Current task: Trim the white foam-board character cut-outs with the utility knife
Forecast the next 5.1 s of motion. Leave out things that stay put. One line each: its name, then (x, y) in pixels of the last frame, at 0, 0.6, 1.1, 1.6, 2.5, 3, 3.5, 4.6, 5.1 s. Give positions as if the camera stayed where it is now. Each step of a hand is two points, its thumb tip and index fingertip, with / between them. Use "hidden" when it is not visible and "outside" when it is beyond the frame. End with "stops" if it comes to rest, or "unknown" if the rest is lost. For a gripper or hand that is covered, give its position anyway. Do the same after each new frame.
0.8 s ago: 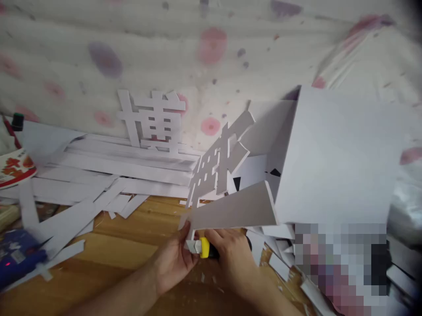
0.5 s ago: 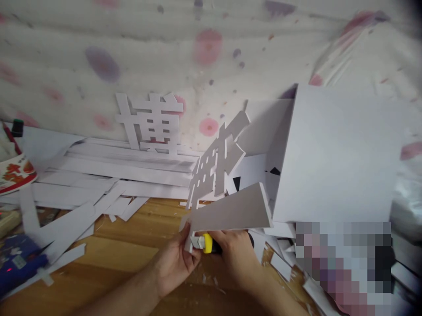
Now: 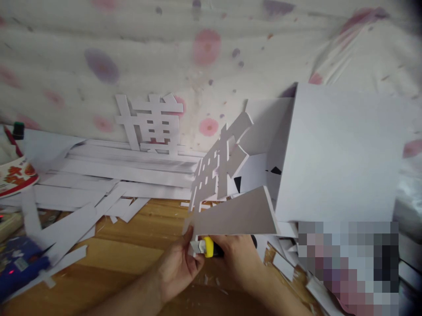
white foam-board character cut-out: (212, 185) (212, 187) (213, 187) (212, 186) (210, 183) (200, 168) (186, 169) (208, 162) (217, 192)
yellow and black utility knife: (215, 248) (215, 249) (219, 247) (219, 247) (234, 243) (283, 246) (237, 229) (249, 237) (240, 257)
left hand: (192, 227)/(197, 229) (193, 230)/(197, 231) (195, 231)/(198, 231) (196, 231)/(198, 231) (192, 226)/(194, 227) (175, 198)/(182, 200) (159, 185)/(159, 181) (216, 167)/(213, 190) (237, 210)/(224, 230)
right hand: (208, 250)/(201, 240) (209, 252)/(204, 246) (211, 250)/(206, 243) (212, 246)/(211, 242) (219, 252)/(216, 234) (265, 245)/(259, 234) (226, 235)/(226, 210) (249, 246)/(240, 224) (247, 270)/(228, 244)

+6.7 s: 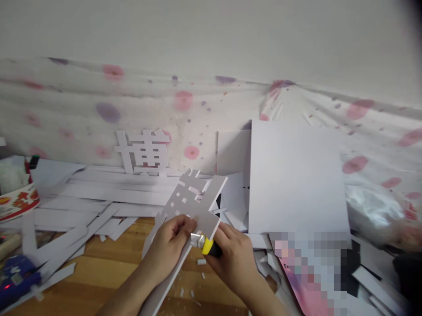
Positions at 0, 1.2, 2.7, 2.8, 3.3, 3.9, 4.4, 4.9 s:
white foam-board character cut-out: (183, 205) (183, 205) (168, 202) (168, 203) (179, 203) (177, 203) (174, 201) (182, 198)
yellow and black utility knife: (212, 248) (210, 252) (216, 240) (213, 244) (226, 235) (223, 233) (239, 216) (244, 216)
left hand: (195, 218)/(193, 235) (196, 222)/(195, 235) (191, 215)/(183, 232) (190, 215)/(181, 232) (145, 201)/(163, 218) (138, 199)/(157, 203) (131, 202)/(149, 202) (144, 193)/(165, 200)
right hand: (212, 248)/(207, 243) (211, 250)/(205, 245) (211, 244)/(199, 232) (210, 248)/(195, 230) (225, 240)/(209, 223) (222, 237)/(214, 233) (230, 214)/(229, 209) (230, 215)/(232, 215)

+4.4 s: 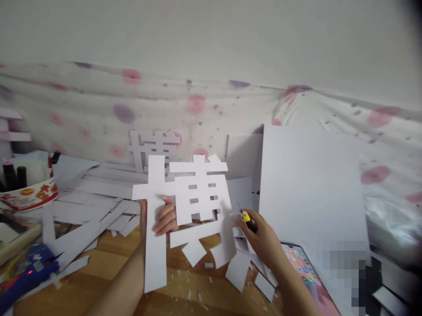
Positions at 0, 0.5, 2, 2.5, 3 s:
white foam-board character cut-out: (185, 202) (193, 199) (208, 212) (215, 209) (185, 173)
yellow and black utility knife: (249, 221) (255, 221) (280, 222) (278, 213) (254, 218)
left hand: (144, 200)/(162, 201) (158, 192)/(177, 200) (177, 218)/(180, 231) (176, 217)/(182, 219) (183, 215)/(173, 222)
right hand: (240, 219)/(239, 213) (241, 220)/(242, 220) (263, 212)/(263, 205) (264, 209)/(272, 196) (245, 217)/(252, 215)

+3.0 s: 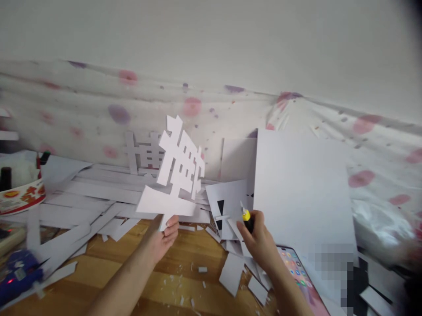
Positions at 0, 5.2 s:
white foam-board character cut-out: (179, 176) (194, 194)
yellow and black utility knife: (248, 220) (204, 260)
left hand: (177, 218)/(166, 225) (186, 213)/(180, 227)
right hand: (239, 220)/(245, 218) (196, 266)/(195, 248)

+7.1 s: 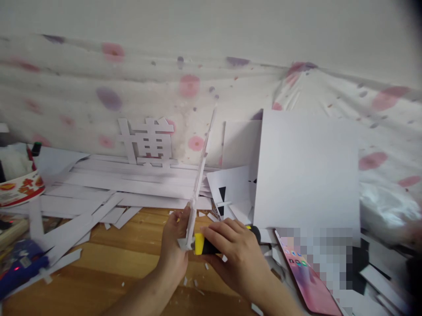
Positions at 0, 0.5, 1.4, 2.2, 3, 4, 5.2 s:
yellow and black utility knife: (210, 244) (217, 238) (214, 240) (238, 214) (260, 216) (278, 215) (213, 249)
right hand: (202, 251)/(200, 235) (209, 244)/(205, 228) (209, 245)/(204, 229) (228, 217)/(231, 205) (254, 218)/(247, 202) (262, 209)/(263, 193) (211, 243)/(212, 244)

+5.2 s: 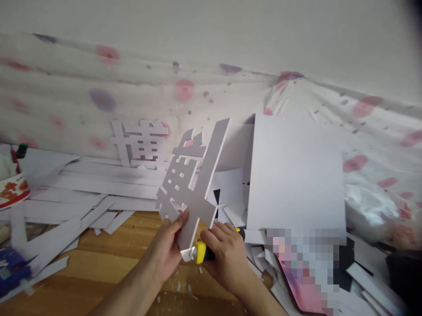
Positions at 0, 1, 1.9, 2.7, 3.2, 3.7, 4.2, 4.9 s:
white foam-board character cut-out: (187, 183) (187, 184) (186, 182) (191, 187) (195, 188) (194, 190) (192, 191) (182, 184)
yellow and black utility knife: (207, 252) (209, 249) (214, 243) (217, 243) (224, 236) (223, 238) (225, 234) (228, 240)
left hand: (187, 212)/(187, 211) (187, 211)/(188, 210) (187, 212)/(188, 210) (192, 215)/(194, 212) (194, 218)/(195, 213) (195, 219)/(195, 214) (194, 219)/(194, 215) (190, 212)/(186, 206)
right hand: (205, 246)/(205, 247) (205, 244)/(208, 246) (215, 241)/(211, 242) (219, 239)/(212, 239) (226, 234)/(221, 235) (226, 235)/(221, 235) (224, 232)/(220, 231) (215, 234)/(215, 236)

